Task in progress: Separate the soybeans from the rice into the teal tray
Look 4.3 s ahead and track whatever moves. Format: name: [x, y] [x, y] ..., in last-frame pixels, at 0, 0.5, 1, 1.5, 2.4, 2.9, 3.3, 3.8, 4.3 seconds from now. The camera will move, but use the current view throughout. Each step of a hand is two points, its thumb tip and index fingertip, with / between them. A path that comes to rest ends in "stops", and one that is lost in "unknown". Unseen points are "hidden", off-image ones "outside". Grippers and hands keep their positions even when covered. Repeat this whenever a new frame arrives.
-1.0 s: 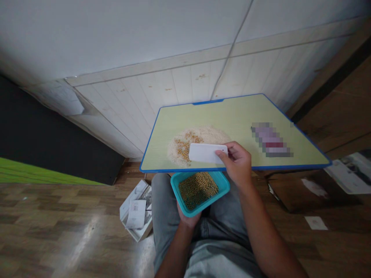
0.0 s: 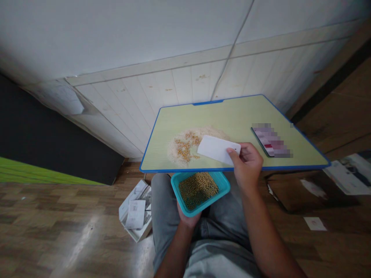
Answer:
white plastic scraper card: [219, 150] [238, 150] [229, 152] [220, 158] [225, 153] [219, 154] [223, 147] [213, 151] [211, 153]
left hand: [184, 186]/[192, 176] [184, 193]/[188, 181] stops
right hand: [227, 148]/[232, 150] [247, 147]/[252, 150] [238, 149]/[244, 151] [228, 153]/[232, 155] [233, 150]/[239, 153] [227, 152]/[232, 155] [231, 148]/[235, 151] [221, 149]/[224, 151] [219, 151]/[221, 153]

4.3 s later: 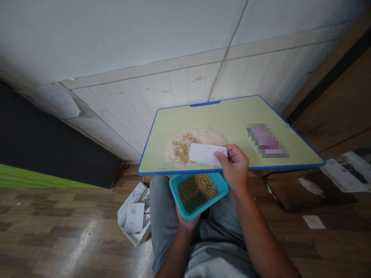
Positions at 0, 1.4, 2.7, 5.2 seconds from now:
white plastic scraper card: [208, 154] [207, 160] [207, 131] [203, 126]
right hand: [216, 152]/[218, 154] [215, 156]/[219, 158] [213, 128]/[214, 128] [206, 122]/[204, 124]

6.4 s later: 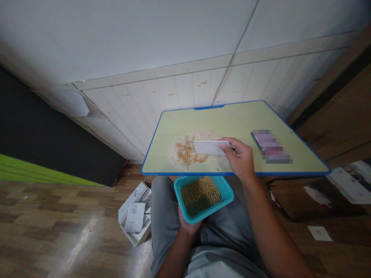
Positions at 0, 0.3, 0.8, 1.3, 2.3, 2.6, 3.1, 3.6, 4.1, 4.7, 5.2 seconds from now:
white plastic scraper card: [212, 148] [222, 147] [229, 159] [225, 155] [219, 158] [216, 160] [216, 160] [217, 157] [214, 158] [209, 163] [212, 160]
right hand: [220, 145]/[216, 143] [231, 146]/[230, 144] [237, 154]/[239, 152] [233, 153]/[233, 151] [228, 155]/[227, 153] [224, 157]/[222, 155] [226, 156]/[225, 154] [226, 155]/[224, 153] [222, 156]/[220, 154] [217, 159]/[214, 158] [222, 157]/[221, 155]

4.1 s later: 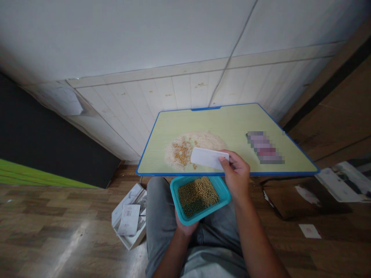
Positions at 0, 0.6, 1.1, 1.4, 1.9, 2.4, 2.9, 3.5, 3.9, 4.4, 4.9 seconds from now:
white plastic scraper card: [210, 158] [205, 164] [208, 161] [212, 161] [224, 153] [219, 153] [218, 156] [220, 156] [219, 160] [216, 162] [207, 164]
right hand: [218, 157]/[216, 154] [213, 160]/[210, 159] [218, 157]/[217, 155] [220, 157]/[220, 153] [232, 152]/[233, 150] [228, 153]/[227, 151] [226, 153]/[226, 152] [229, 153]/[228, 152] [228, 156]/[228, 155] [225, 157]/[224, 156] [215, 160]/[213, 158]

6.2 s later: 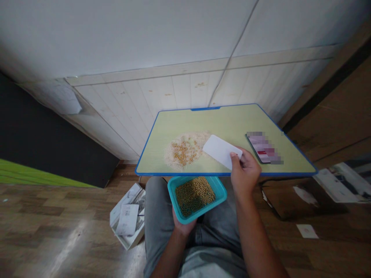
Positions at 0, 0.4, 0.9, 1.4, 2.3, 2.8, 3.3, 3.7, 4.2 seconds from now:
white plastic scraper card: [222, 151] [218, 151] [215, 152] [216, 154] [215, 157] [215, 159] stops
right hand: [231, 152]/[230, 150] [226, 152]/[225, 149] [224, 152]/[222, 150] [225, 154]/[223, 151] [221, 158]/[224, 153] [221, 158]/[224, 153] [220, 157]/[223, 154] [217, 158]/[220, 155] [220, 158]/[223, 155]

